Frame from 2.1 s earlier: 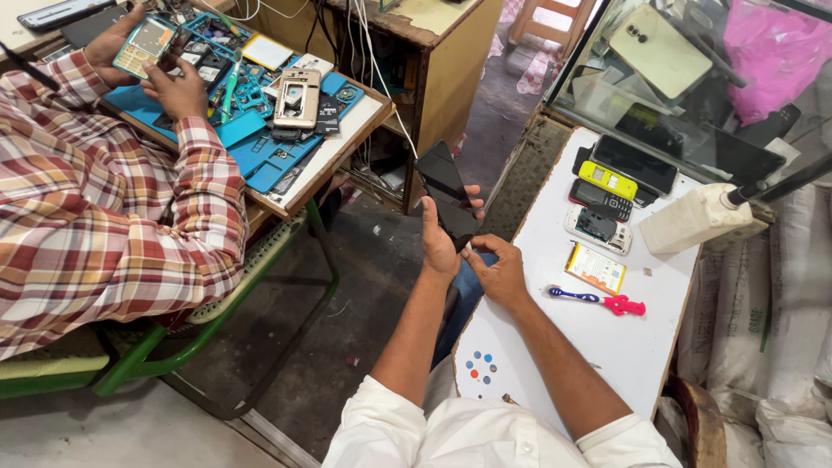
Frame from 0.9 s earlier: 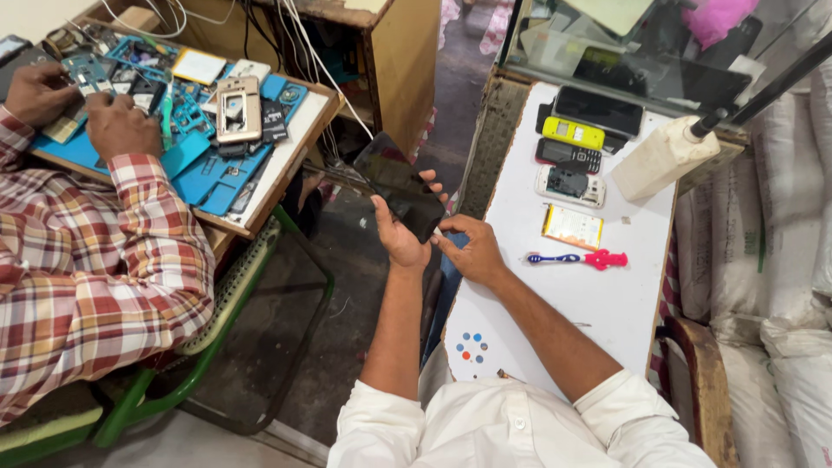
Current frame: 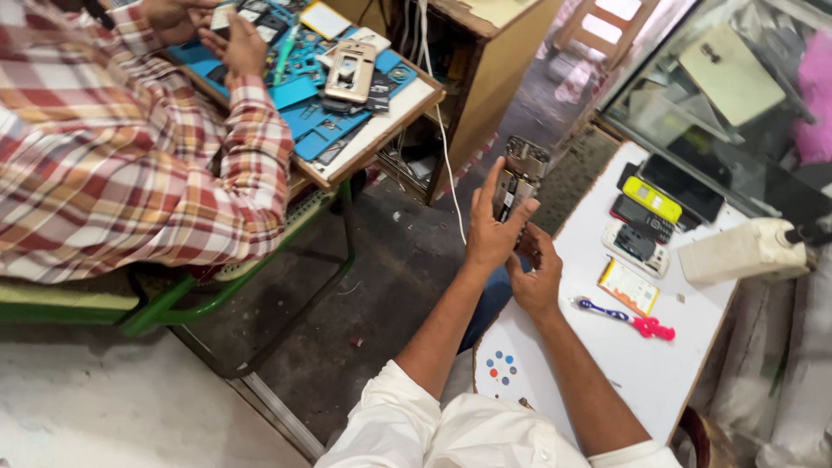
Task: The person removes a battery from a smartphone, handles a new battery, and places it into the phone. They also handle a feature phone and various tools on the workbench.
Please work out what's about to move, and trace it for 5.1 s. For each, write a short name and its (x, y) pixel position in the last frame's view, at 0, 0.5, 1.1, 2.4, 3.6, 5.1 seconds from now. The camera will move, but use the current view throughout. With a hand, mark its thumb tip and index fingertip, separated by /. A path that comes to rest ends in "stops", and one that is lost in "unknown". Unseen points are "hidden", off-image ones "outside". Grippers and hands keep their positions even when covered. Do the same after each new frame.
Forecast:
black smartphone with open back: (519, 182) (547, 201) (521, 192) (551, 212) (565, 234) (561, 230)
silver battery with yellow edges: (628, 286) (628, 286) (628, 286) (659, 274) (609, 293) (611, 290)
white charging cable: (446, 156) (448, 154) (484, 136) (512, 151) (486, 146) (482, 138)
left hand: (535, 207)/(499, 161) (541, 209)/(534, 172) (544, 207)/(548, 188) (562, 223)/(585, 204) (560, 199)/(586, 232) (550, 198)/(585, 226)
right hand: (507, 252)/(525, 226) (541, 243)/(543, 226) (571, 258)/(576, 240) (646, 277)/(658, 247) (590, 302)/(619, 274) (596, 306)/(612, 288)

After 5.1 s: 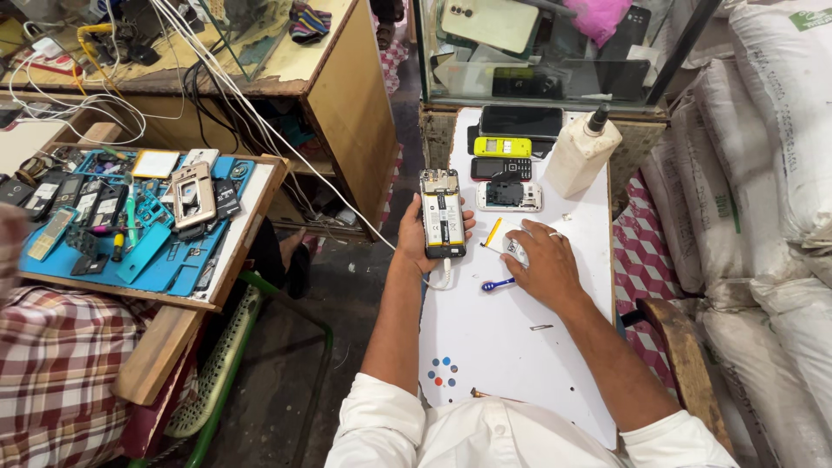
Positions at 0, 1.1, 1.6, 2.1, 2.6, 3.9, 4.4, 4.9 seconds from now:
black smartphone with open back: (442, 213) (448, 216) (444, 213) (445, 212) (357, 173) (338, 140) (309, 93) hidden
white charging cable: (325, 182) (336, 193) (337, 196) (336, 191) (300, 179) (301, 170) (317, 171) (294, 137)
left hand: (415, 193)/(460, 197) (411, 193)/(464, 201) (408, 191)/(460, 197) (438, 200)/(461, 201) (332, 168)/(367, 159) (344, 141)/(339, 126) (336, 117)/(294, 107) (506, 258)/(490, 233)
right hand: (505, 260)/(510, 236) (545, 257)/(509, 212) (617, 230)/(526, 198) (498, 282)/(503, 263) (500, 275)/(503, 260) (501, 274)/(502, 263) (508, 273)/(508, 264) (519, 276)/(513, 264)

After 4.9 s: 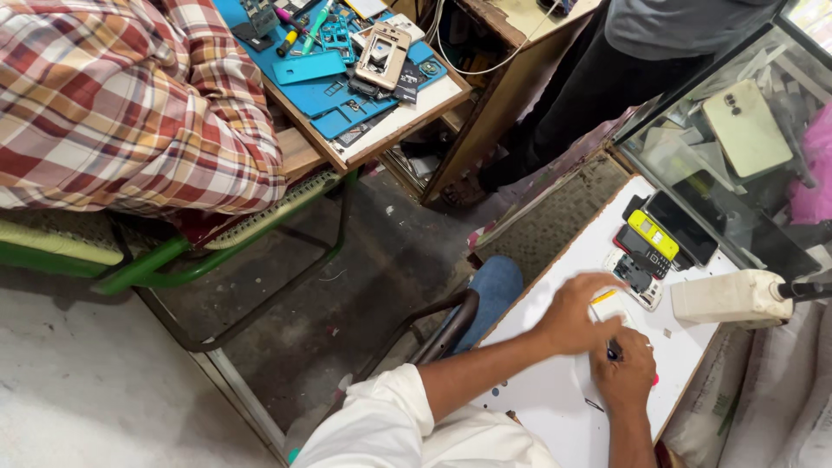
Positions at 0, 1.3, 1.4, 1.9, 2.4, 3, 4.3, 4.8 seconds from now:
silver battery with yellow edges: (608, 306) (608, 306) (608, 306) (608, 306) (608, 306) (620, 321) (614, 324) (609, 349)
left hand: (619, 321)/(621, 291) (603, 375)/(630, 344) (604, 375)/(630, 344) (606, 375)/(631, 345) (610, 369)/(637, 337) (587, 336)/(596, 297) (607, 317)/(617, 289) (620, 336)/(638, 299)
right hand: (596, 341)/(601, 328) (593, 349)/(601, 336) (593, 348)/(601, 335) (593, 349)/(601, 333) (594, 342)/(601, 326) (613, 337)/(639, 325) (624, 345)/(648, 330) (637, 326)/(632, 323)

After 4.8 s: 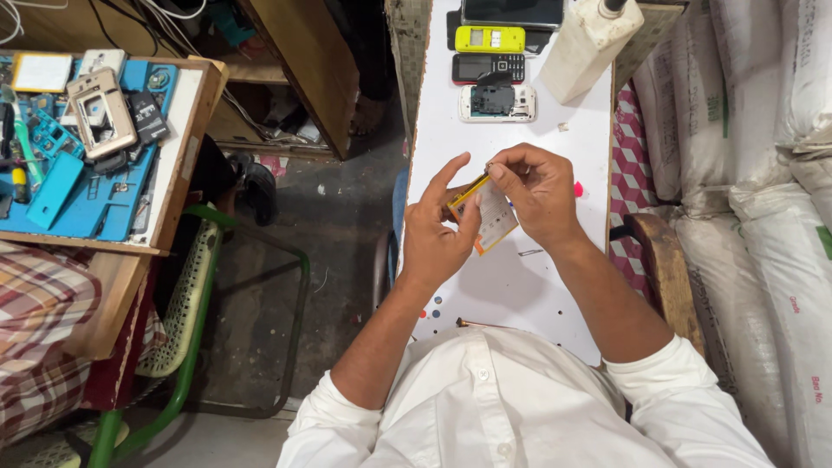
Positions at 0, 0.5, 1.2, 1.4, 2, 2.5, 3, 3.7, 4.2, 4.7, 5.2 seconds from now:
silver battery with yellow edges: (486, 212) (479, 217) (547, 273) (565, 412) (563, 437) (563, 437) (555, 415) (436, 159) (488, 193) (530, 220) (515, 232)
left hand: (477, 199)/(465, 153) (469, 197)/(456, 155) (513, 296)/(537, 270) (499, 379)/(536, 365) (483, 369)/(515, 358) (492, 355)/(518, 346) (482, 293)/(493, 278) (400, 140)/(402, 120) (459, 166)/(457, 137) (282, 2)/outside outside
right hand: (493, 169)/(490, 168) (498, 166)/(486, 172) (555, 278)/(563, 240) (583, 330)/(600, 286) (568, 352)/(594, 311) (567, 352)/(594, 311) (556, 314)/(587, 266) (493, 218)/(487, 180) (493, 202)/(491, 181) (535, 230)/(514, 196) (511, 236)/(500, 215)

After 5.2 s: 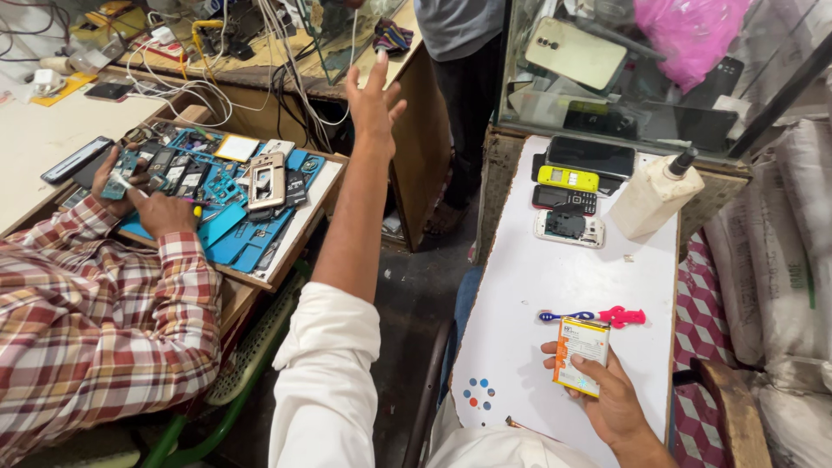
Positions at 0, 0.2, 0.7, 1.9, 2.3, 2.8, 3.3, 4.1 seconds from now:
black smartphone with open back: hidden (366, 17) (359, 43) (548, 361) (549, 367) (548, 365) (556, 363) (541, 358)
silver battery with yellow edges: (581, 355) (580, 356) (579, 361) (593, 374) (583, 379) (629, 359) (596, 350) (615, 348)
left hand: (380, 58)/(355, 68) (411, 35)/(325, 26) (350, 55)/(324, 24) (503, 325)/(568, 324) (520, 339)/(567, 325) (517, 331)/(578, 336) (532, 338)/(580, 332) (505, 321)/(568, 324)
right hand: (576, 356)/(568, 333) (576, 356)/(568, 330) (584, 365)/(568, 335) (577, 393)/(590, 337) (570, 397)/(584, 338) (622, 368)/(621, 321) (563, 355)/(606, 320) (604, 358)/(613, 318)

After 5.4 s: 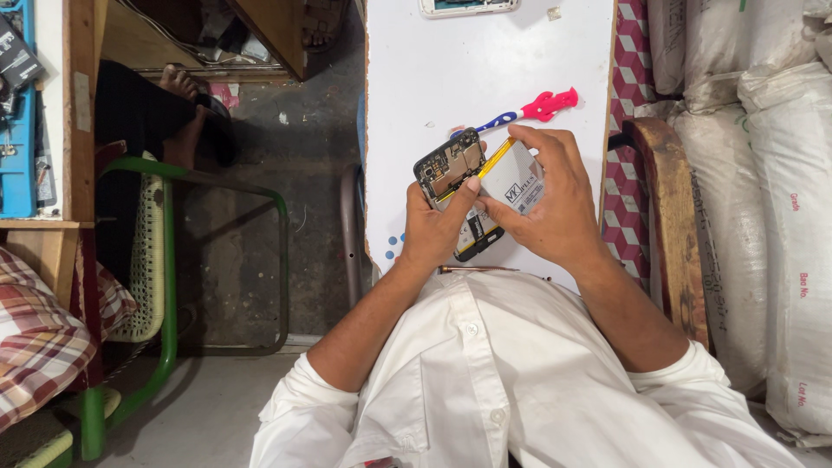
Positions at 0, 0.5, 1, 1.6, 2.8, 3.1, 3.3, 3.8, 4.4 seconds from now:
black smartphone with open back: (459, 192) (459, 194) (453, 193) (456, 193) (460, 192) (465, 186) (472, 189) (479, 199) (455, 188)
silver battery with yellow edges: (512, 179) (513, 181) (509, 180) (505, 183) (510, 169) (505, 162) (507, 166) (508, 169) (499, 181)
left hand: (476, 181)/(479, 153) (472, 179)/(479, 160) (466, 176)/(473, 170) (477, 193)/(475, 166) (481, 181)/(484, 166) (484, 180)/(484, 147) (490, 191)/(494, 171) (497, 194)/(483, 145) (482, 180)/(476, 152)
right hand: (481, 200)/(517, 127) (482, 207)/(519, 130) (477, 206)/(518, 131) (480, 197)/(504, 148) (478, 195)/(472, 167) (486, 185)/(476, 153) (487, 188)/(482, 156) (494, 192)/(480, 160) (480, 187)/(474, 141)

